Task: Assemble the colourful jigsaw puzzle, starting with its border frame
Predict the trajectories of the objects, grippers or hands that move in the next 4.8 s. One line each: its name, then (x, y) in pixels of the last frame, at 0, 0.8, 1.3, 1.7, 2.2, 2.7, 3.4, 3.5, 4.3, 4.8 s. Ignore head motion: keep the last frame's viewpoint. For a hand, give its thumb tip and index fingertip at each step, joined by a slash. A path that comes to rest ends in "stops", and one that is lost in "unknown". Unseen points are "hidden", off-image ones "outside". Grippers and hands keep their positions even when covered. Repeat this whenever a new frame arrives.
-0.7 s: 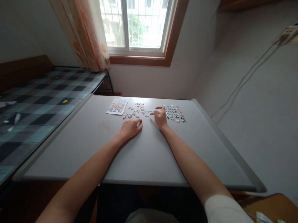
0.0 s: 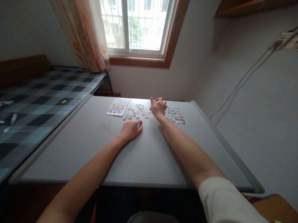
small colourful jigsaw piece: (142, 110) (142, 109) (143, 108) (144, 106) (145, 116) (146, 118) stops
right hand: (153, 99)/(151, 106) (141, 108)/(145, 108) (143, 109)/(145, 108) (144, 106)/(145, 105) (145, 115)/(146, 116) (147, 118)/(147, 119) (148, 117)/(147, 118) (148, 118)/(147, 119) (148, 119)/(146, 119) (152, 116)/(148, 115)

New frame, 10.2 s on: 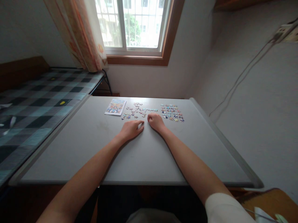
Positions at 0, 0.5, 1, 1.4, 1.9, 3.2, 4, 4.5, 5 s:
small pale jigsaw piece: (141, 113) (141, 113) (141, 113) (141, 113) (141, 113) (144, 120) (145, 115) stops
left hand: (143, 127)/(144, 123) (143, 127)/(144, 123) (143, 127)/(144, 123) (143, 126)/(144, 123) (138, 121)/(136, 124) (138, 123)/(135, 127) (138, 124)/(135, 127) (138, 123)/(135, 127) (139, 124)/(138, 123)
right hand: (150, 119)/(148, 122) (150, 119)/(148, 122) (150, 118)/(148, 122) (150, 119)/(148, 122) (147, 117)/(141, 112) (143, 121)/(144, 121) (147, 115)/(145, 115) (147, 117)/(145, 117) (146, 117)/(144, 118)

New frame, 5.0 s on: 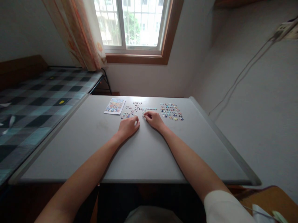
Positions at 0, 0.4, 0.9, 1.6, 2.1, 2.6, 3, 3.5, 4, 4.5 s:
left hand: (139, 122)/(137, 122) (143, 125)/(143, 120) (143, 125)/(143, 120) (143, 125)/(143, 119) (143, 125)/(143, 118) (143, 125)/(143, 118) (141, 123)/(140, 118) stops

